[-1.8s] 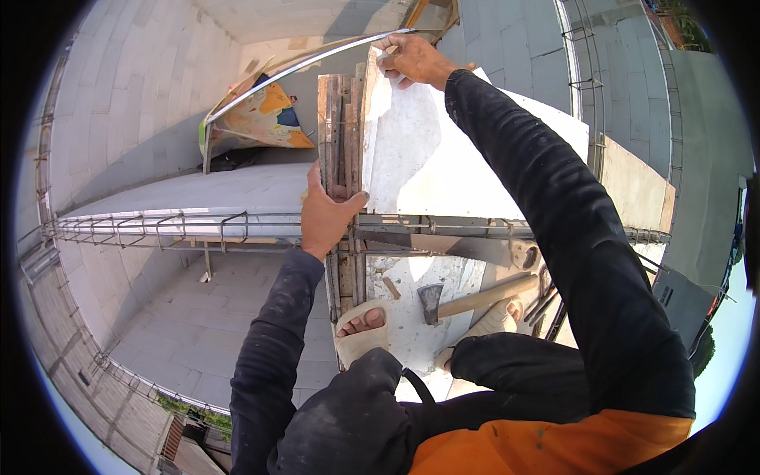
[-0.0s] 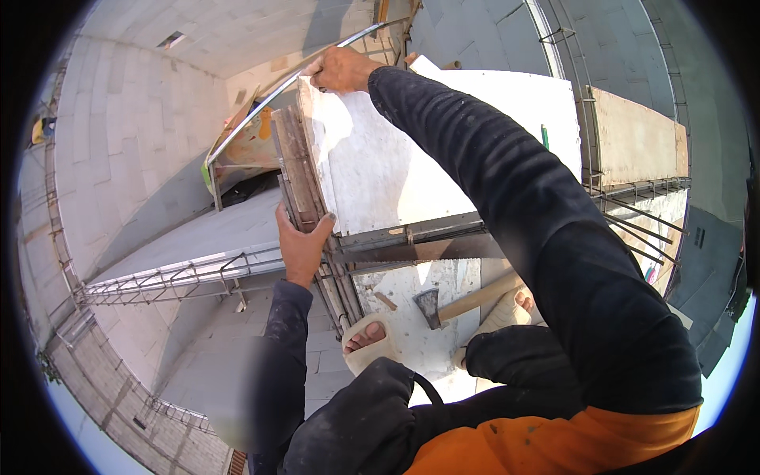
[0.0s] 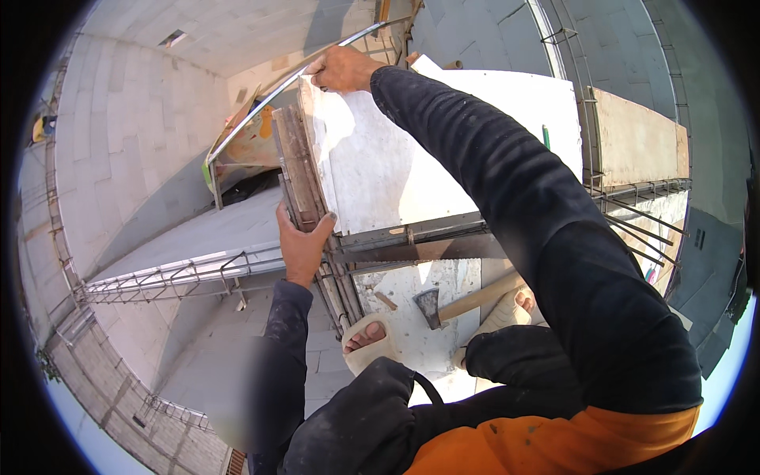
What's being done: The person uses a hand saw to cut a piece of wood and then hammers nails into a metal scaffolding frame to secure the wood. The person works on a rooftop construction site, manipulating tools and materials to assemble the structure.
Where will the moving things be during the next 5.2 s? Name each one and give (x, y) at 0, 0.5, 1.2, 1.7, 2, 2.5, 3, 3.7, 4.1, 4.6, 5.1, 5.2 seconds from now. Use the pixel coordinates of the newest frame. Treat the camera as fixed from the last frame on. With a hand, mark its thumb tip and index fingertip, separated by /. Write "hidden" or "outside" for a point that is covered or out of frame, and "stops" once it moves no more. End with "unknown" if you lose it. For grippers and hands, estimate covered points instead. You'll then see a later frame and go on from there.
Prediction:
narrow white wooden strip: (316, 152) (318, 155) (322, 157) (326, 154) (327, 150) (319, 157) (322, 155) (326, 153) (327, 148) (325, 158) (328, 160) (331, 161)
left hand: (330, 217)/(290, 197) (328, 215)/(307, 199) (327, 216)/(304, 207) (331, 214)/(294, 206) (331, 211)/(291, 201) (329, 215)/(295, 204) (330, 214)/(303, 208) (331, 215)/(297, 207) (334, 211)/(300, 201) (335, 210)/(302, 201) (336, 205)/(300, 199) (331, 201)/(299, 198)
right hand: (312, 80)/(310, 74) (319, 78)/(328, 81) (307, 93)/(315, 80) (311, 88)/(321, 77) (309, 89)/(319, 75) (313, 90)/(320, 81) (306, 95)/(317, 83) (307, 98)/(324, 81) (315, 93)/(322, 71) (325, 143)/(311, 123) (337, 144)/(327, 129) (338, 142)/(329, 128)

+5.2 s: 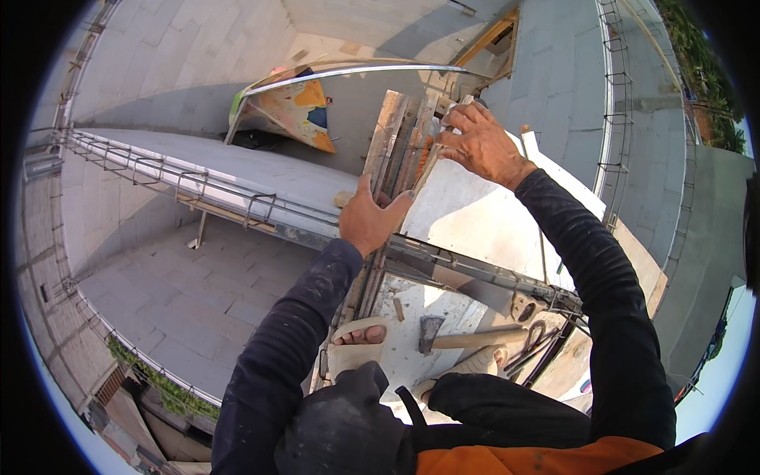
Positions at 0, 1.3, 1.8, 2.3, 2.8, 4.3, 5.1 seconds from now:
narrow white wooden strip: (425, 166) (315, 231) (317, 235) (313, 232) (317, 229) (328, 220) (332, 220)
hand saw with wooden handle: (475, 289) (471, 277) (473, 280) (484, 277) (403, 288) (363, 317) (348, 299)
left hand: (408, 199)/(368, 178) (301, 234)/(318, 246) (301, 235)/(318, 258) (300, 234)/(314, 255) (303, 229)/(321, 250) (307, 234)/(311, 253) (315, 243)/(305, 245)
right hand: (443, 155)/(441, 139) (510, 289)/(514, 266) (518, 302)/(523, 281) (526, 344)/(523, 312) (437, 348)/(446, 286) (399, 352)/(395, 323) (384, 341)/(383, 309)

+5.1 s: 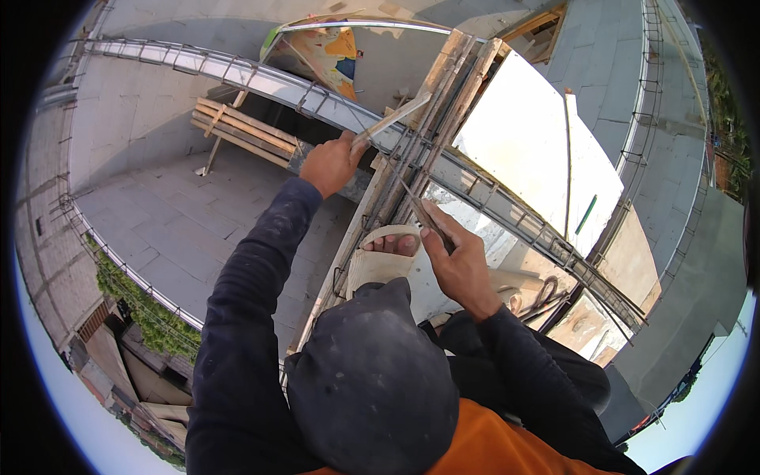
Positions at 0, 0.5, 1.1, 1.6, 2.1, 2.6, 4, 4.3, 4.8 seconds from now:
narrow white wooden strip: (382, 125) (378, 122) (379, 124) (370, 116) (373, 119) (375, 116) (378, 118) (379, 123) (383, 99)
hand saw with wooden handle: (401, 184) (389, 167) (387, 166) (388, 165) (414, 201) (382, 152) (408, 189) (400, 182) (401, 144)
left hand: (362, 142)/(348, 146) (361, 141)/(346, 142) (360, 140)/(345, 141) (354, 137)/(339, 137) (356, 139)/(344, 140) (358, 138)/(346, 138) (361, 143)/(345, 141) (362, 146)/(348, 142) (361, 115)/(347, 114)
right hand: (430, 237)/(431, 207) (419, 220)/(420, 193) (422, 230)/(422, 202) (422, 222)/(422, 195) (442, 257)/(442, 227) (420, 210)/(418, 187) (442, 253)/(443, 228) (433, 244)/(434, 218) (435, 207)/(434, 182)

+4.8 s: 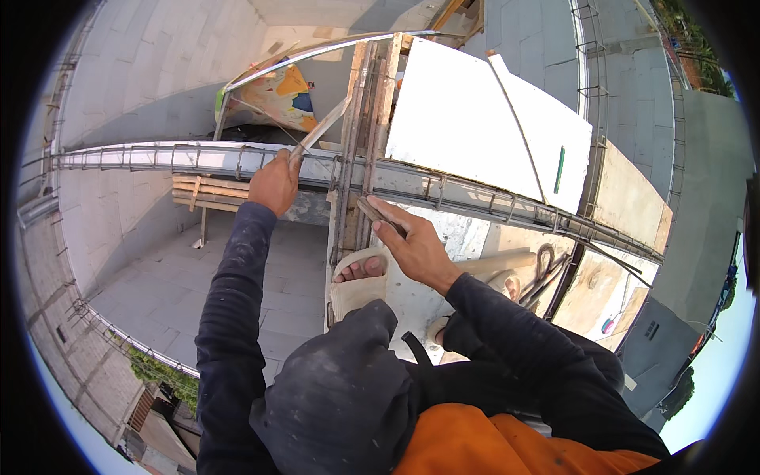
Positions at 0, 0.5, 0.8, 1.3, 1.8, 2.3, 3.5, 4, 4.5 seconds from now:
narrow white wooden strip: (313, 135) (305, 132) (317, 129) (309, 133) (320, 128) (314, 122) (398, 108) (400, 97) (397, 90)
hand saw with wooden handle: (332, 176) (348, 183) (318, 151) (332, 171) (311, 141) (306, 141) (513, 134) stops
left hand: (297, 158)/(287, 161) (289, 150)/(278, 157) (298, 147)/(285, 154) (294, 154)/(283, 157) (302, 149)/(290, 153) (295, 146)/(285, 150) (402, 121)/(402, 127) (381, 115)/(369, 96) (389, 110)/(365, 89)
right hand: (380, 225)/(376, 200) (399, 230)/(392, 207) (355, 190)/(351, 166) (374, 212)/(370, 192) (356, 181)/(358, 167) (344, 172)/(344, 157) (408, 173)/(407, 174) (393, 135)/(394, 147) (395, 128)/(400, 145)

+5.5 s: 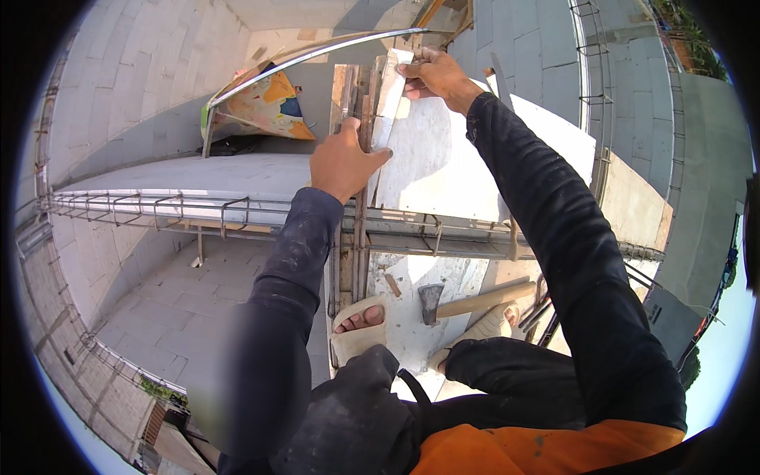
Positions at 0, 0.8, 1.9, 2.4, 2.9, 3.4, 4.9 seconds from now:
narrow white wooden strip: (386, 119) (379, 124) (370, 127) stops
hatchet hammer with wooden handle: (469, 304) (469, 304) (469, 304) (463, 306) (461, 274) (418, 177) (426, 128)
left hand: (379, 155)/(352, 126) (379, 158)/(348, 131) (371, 154)/(336, 134) (378, 152)/(349, 142) (378, 148)/(338, 122) (377, 148)/(340, 125) (367, 150)/(345, 131)
right hand: (396, 70)/(406, 61) (389, 80)/(394, 48) (381, 80)/(380, 49) (489, 311)/(492, 296) (481, 317)/(483, 283) (418, 203)/(428, 179) (431, 193)/(444, 145)

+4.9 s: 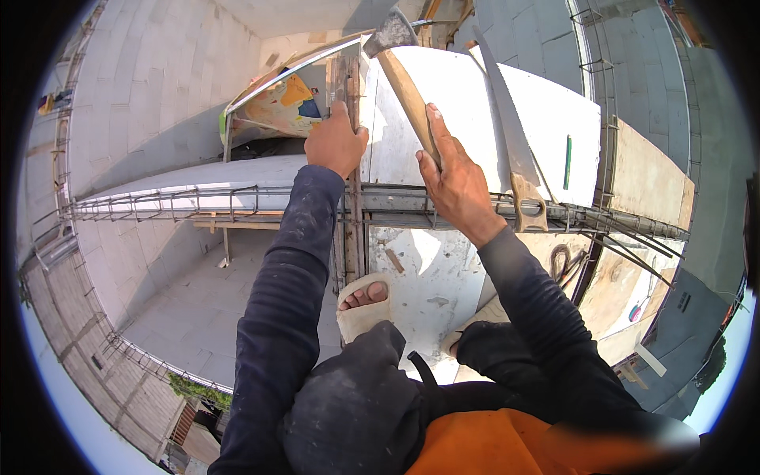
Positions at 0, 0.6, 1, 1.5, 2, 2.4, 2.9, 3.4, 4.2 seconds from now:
hatchet hammer with wooden handle: (411, 101) (402, 112) (403, 114) (427, 62) (418, 19) (423, 7) (431, 19) (361, 27) (431, 19)
left hand: (363, 131)/(341, 115) (360, 124)/(342, 111) (364, 125)/(344, 110) (366, 130)/(343, 114) (365, 134)/(346, 121) (368, 136)/(351, 127) (367, 133)/(356, 133) (368, 129)/(360, 132) (367, 131)/(356, 141)
right hand: (422, 163)/(429, 115) (424, 162)/(423, 114) (427, 154)/(428, 108) (441, 87)/(449, 60) (415, 13)/(428, 16) (421, 3)/(432, 4) (434, 23)/(439, 18) (406, 25)/(382, 11) (439, 28)/(437, 21)

